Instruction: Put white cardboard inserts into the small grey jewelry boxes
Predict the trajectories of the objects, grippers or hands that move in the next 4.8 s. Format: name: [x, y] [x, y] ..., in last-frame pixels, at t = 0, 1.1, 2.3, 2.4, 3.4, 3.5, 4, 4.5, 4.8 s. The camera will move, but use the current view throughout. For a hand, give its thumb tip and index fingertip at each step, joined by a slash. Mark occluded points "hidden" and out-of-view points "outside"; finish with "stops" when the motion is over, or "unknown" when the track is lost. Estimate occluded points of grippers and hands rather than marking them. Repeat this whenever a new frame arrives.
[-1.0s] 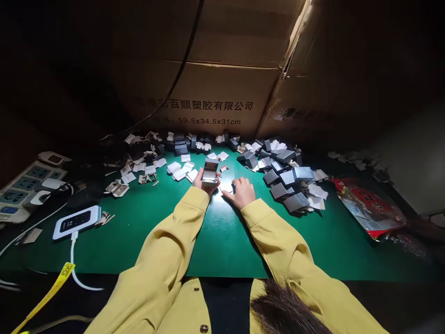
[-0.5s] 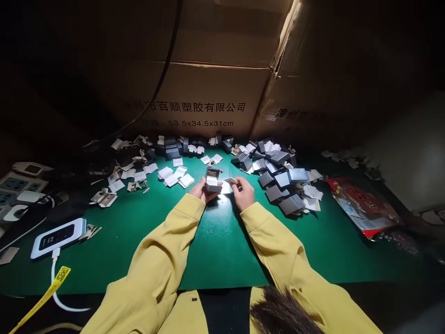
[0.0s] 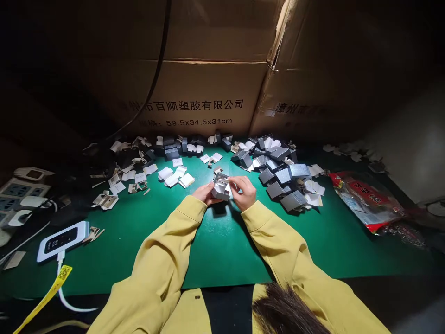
small grey jewelry box: [220, 186] [223, 191] [149, 179] [150, 180] [192, 191] [196, 191] [197, 192] [200, 194] [201, 195]
white cardboard insert: [222, 186] [221, 192] [146, 178] [147, 178] [193, 195] [197, 196] [198, 196] [200, 198] [201, 199]
folded white cardboard insert: [186, 180] [186, 180] [170, 180] [169, 179] [213, 183] stops
left hand: [214, 181]/[221, 182] [219, 184]/[225, 186] [137, 168]/[145, 167] [135, 170]/[145, 167] [198, 184]/[205, 182] [201, 185]/[206, 184] [198, 181]/[203, 180] [202, 187]/[204, 184] [201, 187]/[206, 188]
right hand: [232, 182]/[226, 180] [229, 182]/[230, 176] [169, 183]/[176, 179] [168, 184]/[175, 177] [214, 190]/[213, 185] [214, 192]/[213, 185] [210, 190]/[208, 178] [210, 191]/[211, 179] [211, 191]/[211, 182]

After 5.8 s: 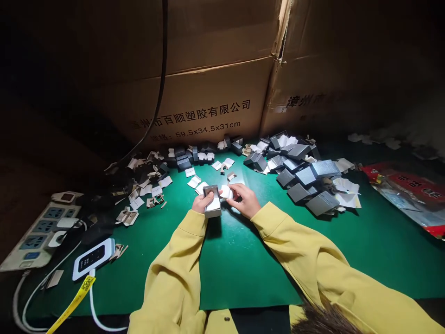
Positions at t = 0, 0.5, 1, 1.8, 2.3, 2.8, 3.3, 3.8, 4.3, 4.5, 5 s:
folded white cardboard insert: [226, 192] [232, 184] [231, 185] [233, 182] [233, 182] [234, 182] [230, 181] [227, 180] [223, 188] [221, 193] [222, 198]
left hand: [215, 192]/[220, 193] [218, 194]/[211, 187] [219, 195]/[211, 184] [214, 193]/[211, 185] [205, 192]/[208, 185] [209, 206]/[210, 188] [218, 205]/[214, 204] [219, 205]/[215, 204] [220, 205]/[217, 203] [220, 206]/[220, 201] [220, 206]/[220, 195]
right hand: [228, 198]/[226, 188] [230, 193]/[231, 183] [230, 193]/[229, 183] [233, 190]/[233, 180] [234, 188]/[234, 179] [233, 190]/[238, 181] [231, 191]/[233, 180] [228, 192]/[226, 176] [225, 197]/[220, 184] [225, 200]/[219, 189] [227, 204]/[220, 195]

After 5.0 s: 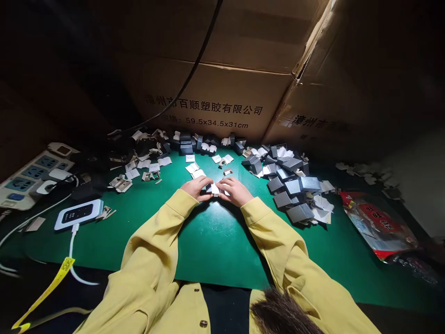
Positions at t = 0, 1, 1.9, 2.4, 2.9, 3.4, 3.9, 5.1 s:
right hand: [218, 195]/[213, 185] [219, 200]/[217, 196] [218, 201]/[214, 197] [217, 195]/[217, 185] [216, 195]/[213, 187] [214, 197]/[213, 193] stops

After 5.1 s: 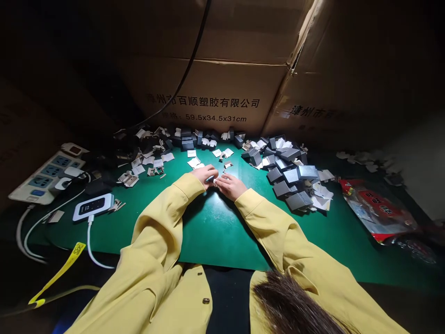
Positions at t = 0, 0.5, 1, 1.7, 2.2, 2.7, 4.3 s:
small grey jewelry box: [210, 180] [212, 180] [228, 179] [231, 180] stops
left hand: [213, 183]/[216, 180] [215, 182]/[218, 179] [224, 185]/[223, 180] [226, 190]/[227, 186] [227, 189]/[229, 186] [226, 188]/[229, 185] [227, 186]/[227, 174]
right hand: [218, 185]/[214, 184] [219, 192]/[213, 183] [232, 178]/[232, 173] [233, 177]/[234, 180] [233, 179]/[233, 177] [232, 179]/[233, 178] [230, 182]/[230, 180]

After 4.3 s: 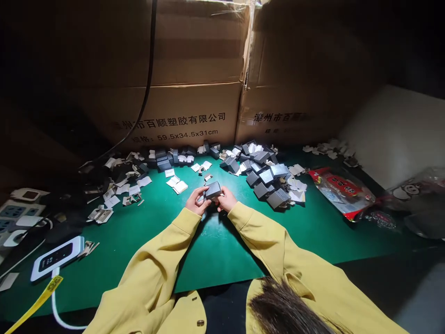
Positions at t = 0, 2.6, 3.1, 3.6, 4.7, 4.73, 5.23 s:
heap of grey boxes and white inserts: [120, 180] [120, 184] [133, 179] [148, 185] [137, 187] stops
left hand: [210, 200]/[207, 189] [106, 186]/[102, 180] [133, 161]/[130, 161] [167, 172]/[161, 162] [191, 186]/[190, 177] [191, 186]/[190, 177] unknown

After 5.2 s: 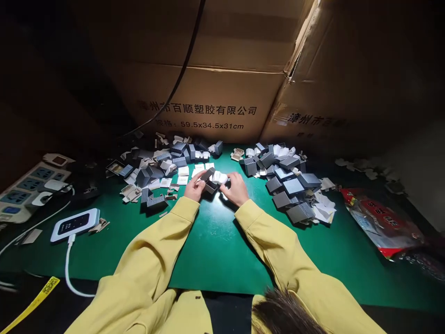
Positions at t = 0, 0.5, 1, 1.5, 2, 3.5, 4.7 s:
small grey jewelry box: [210, 182] [188, 180] [174, 180] [187, 183] [204, 185] [214, 191] [214, 190]
folded white cardboard insert: [220, 177] [231, 171] [224, 171] stops
flat white cardboard insert: hidden hidden [194, 185] [209, 181] hidden [214, 196] [211, 197]
right hand: [223, 184]/[224, 180] [235, 173]/[238, 165] [199, 189]/[197, 187] [212, 176]/[210, 176] unknown

